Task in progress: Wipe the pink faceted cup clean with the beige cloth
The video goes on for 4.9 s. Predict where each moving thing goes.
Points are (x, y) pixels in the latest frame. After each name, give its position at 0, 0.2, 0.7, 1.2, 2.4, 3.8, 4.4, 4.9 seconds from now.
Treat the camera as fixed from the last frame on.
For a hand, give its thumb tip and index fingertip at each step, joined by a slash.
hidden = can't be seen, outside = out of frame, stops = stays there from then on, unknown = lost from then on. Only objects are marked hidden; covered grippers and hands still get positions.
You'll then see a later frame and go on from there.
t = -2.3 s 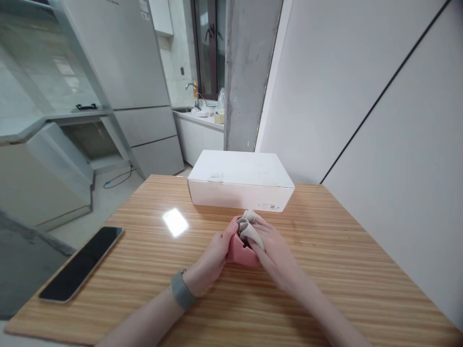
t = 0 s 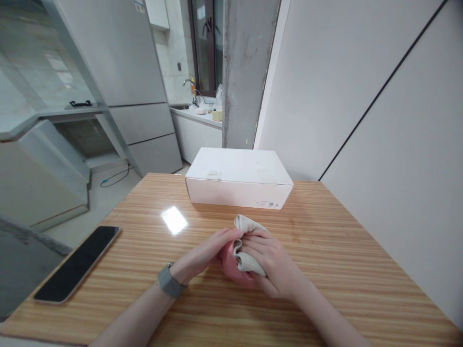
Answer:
pink faceted cup: (233, 265) (235, 263) (237, 252) (238, 259) (237, 254) (237, 228) (233, 253) (238, 233)
beige cloth: (248, 243) (250, 238) (252, 231) (249, 236) (251, 235) (260, 229) (252, 243) (259, 231)
left hand: (241, 231)/(245, 241) (241, 228)/(246, 236) (236, 224)/(245, 226) (241, 229)/(245, 234) (241, 230)/(249, 236) (246, 236)/(242, 229) (242, 243)/(243, 242) (249, 241)/(246, 228)
right hand: (248, 271)/(234, 261) (245, 257)/(234, 253) (250, 253)/(238, 244) (251, 260)/(235, 247) (249, 256)/(236, 242) (248, 254)/(241, 232) (250, 273)/(234, 252) (253, 254)/(243, 236)

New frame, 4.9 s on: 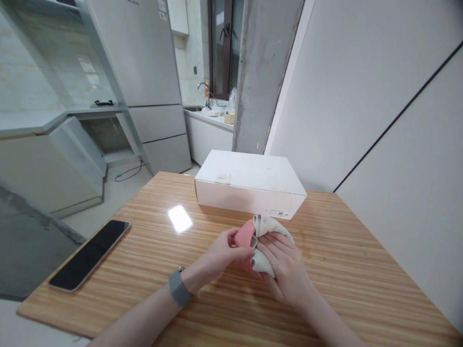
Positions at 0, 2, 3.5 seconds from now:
pink faceted cup: (245, 241) hidden (255, 243)
beige cloth: (268, 242) (267, 243) (290, 225)
right hand: (260, 266)/(250, 245) (260, 267)/(250, 248) (301, 218)/(292, 210)

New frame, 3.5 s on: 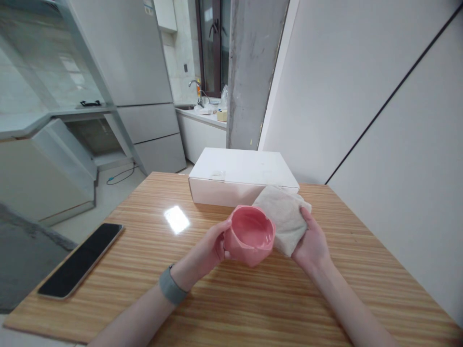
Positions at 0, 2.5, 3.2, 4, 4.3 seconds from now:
beige cloth: (284, 217) hidden (274, 222) (278, 224) (273, 223)
left hand: (232, 221)/(241, 228) (238, 224)/(250, 214) (251, 243)/(245, 213) (237, 227)/(255, 222) (239, 228)/(245, 215)

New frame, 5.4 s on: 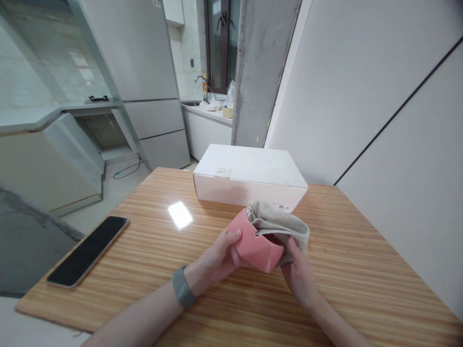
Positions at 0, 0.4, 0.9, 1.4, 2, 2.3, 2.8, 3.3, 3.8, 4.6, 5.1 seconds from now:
pink faceted cup: (255, 243) (250, 234) (258, 237) (253, 232) (262, 238) (257, 236) (261, 238) (256, 237) (250, 225) (248, 225) (266, 239)
beige cloth: (281, 226) (278, 226) (285, 226) (280, 227) (287, 224) (283, 224) (283, 223) (280, 226) (285, 224) (279, 229) (280, 216)
left hand: (242, 231)/(257, 222) (254, 242)/(238, 205) (240, 225)/(254, 219) (250, 234)/(239, 205) (246, 229)/(259, 223) (248, 235)/(252, 217) (254, 237)/(247, 211) (255, 243)/(247, 216) (227, 213)/(250, 212) (251, 232)/(235, 214) (259, 254)/(248, 209)
right hand: (285, 233)/(271, 223) (278, 235)/(270, 224) (286, 228)/(273, 220) (279, 229)/(271, 219) (287, 228)/(275, 222) (281, 230)/(272, 222) (281, 227)/(273, 219) (279, 231)/(273, 220) (294, 217)/(281, 211) (284, 222)/(262, 215) (286, 217)/(268, 216)

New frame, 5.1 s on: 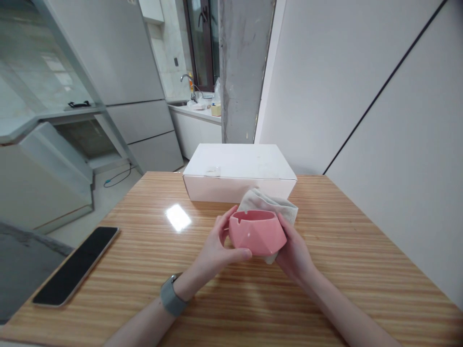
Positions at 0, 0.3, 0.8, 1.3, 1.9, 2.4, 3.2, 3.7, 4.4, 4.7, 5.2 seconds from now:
pink faceted cup: (257, 233) (253, 236) (239, 227) (251, 228) (243, 228) (247, 224) (244, 230) (241, 226) (244, 234) (243, 233) (252, 225)
beige cloth: (270, 209) (269, 210) (269, 220) (270, 211) (271, 215) (273, 213) (271, 215) (268, 217) (268, 218) (270, 216) (276, 213)
left hand: (251, 249)/(239, 206) (248, 250)/(240, 209) (246, 239)/(227, 207) (238, 231)/(232, 206) (245, 239)/(232, 208) (232, 222)/(231, 203) (245, 238)/(234, 210) (231, 221)/(230, 205) (241, 233)/(232, 208) (238, 229)/(228, 206) (235, 223)/(241, 209)
right hand: (276, 210)/(259, 210) (275, 209)/(255, 210) (272, 221)/(257, 211) (278, 210)/(259, 206) (274, 222)/(258, 213) (278, 210)/(262, 206) (274, 219)/(259, 212) (271, 223)/(260, 213) (272, 213)/(253, 212) (270, 223)/(256, 212) (279, 209)/(262, 206)

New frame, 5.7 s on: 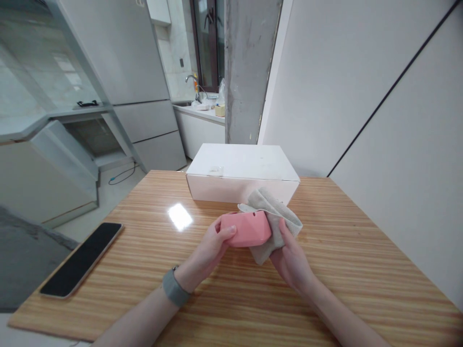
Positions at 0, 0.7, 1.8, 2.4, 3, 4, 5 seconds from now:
pink faceted cup: (246, 229) (255, 228) (246, 231) (257, 239) (255, 240) (253, 245) (254, 236)
beige cloth: (275, 219) (279, 214) hidden (278, 209) (280, 218) (272, 215) (272, 212)
left hand: (237, 226)/(241, 214) (238, 223)/(237, 205) (242, 228)/(235, 206) (255, 255)/(238, 207) (252, 239)/(254, 226) (261, 255)/(248, 221) (260, 251)/(244, 213)

